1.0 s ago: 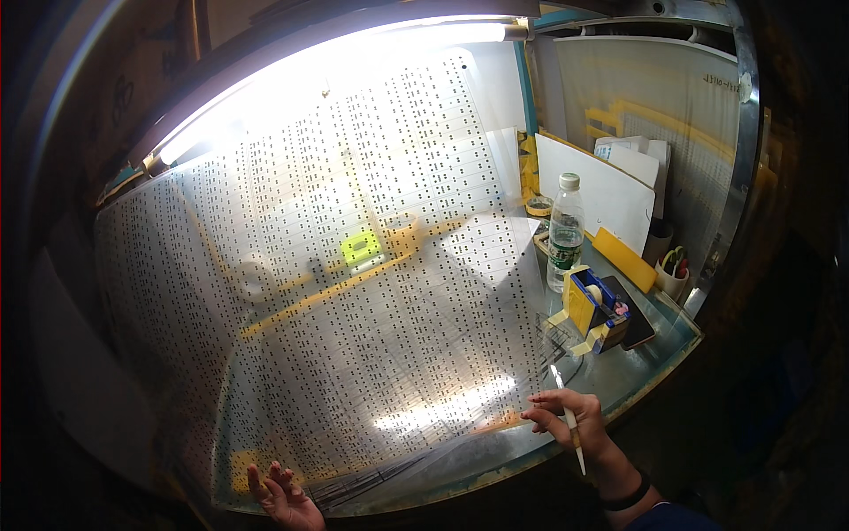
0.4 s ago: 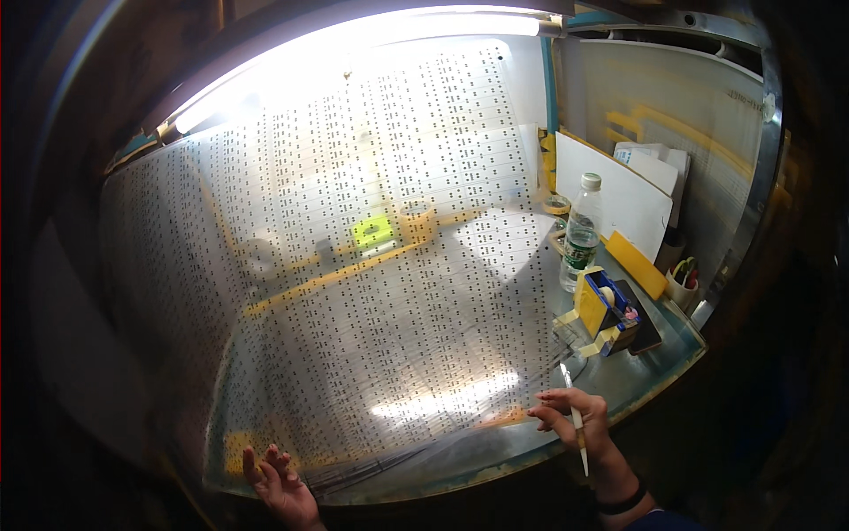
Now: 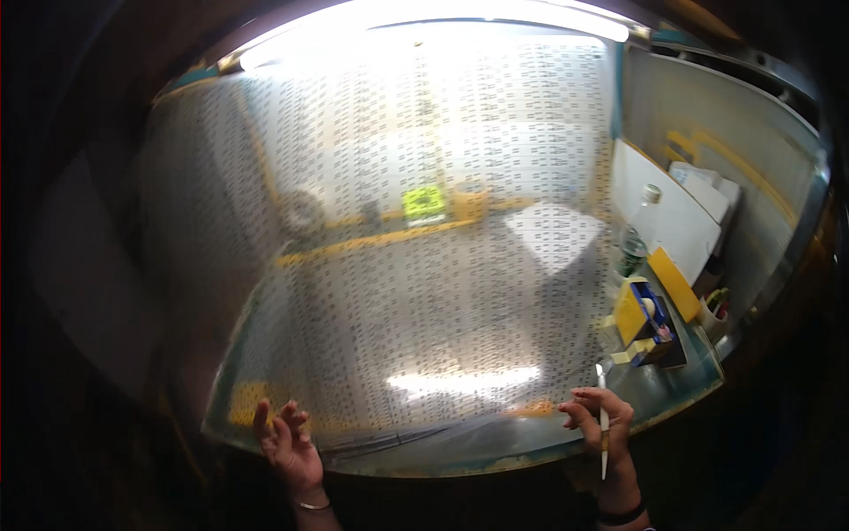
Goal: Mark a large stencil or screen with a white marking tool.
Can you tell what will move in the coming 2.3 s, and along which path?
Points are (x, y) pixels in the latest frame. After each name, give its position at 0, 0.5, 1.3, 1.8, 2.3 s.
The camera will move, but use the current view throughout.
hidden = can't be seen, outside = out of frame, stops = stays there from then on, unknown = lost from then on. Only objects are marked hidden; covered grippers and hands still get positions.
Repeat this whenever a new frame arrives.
large transparent patterned sheet: (405, 239) (375, 252) stops

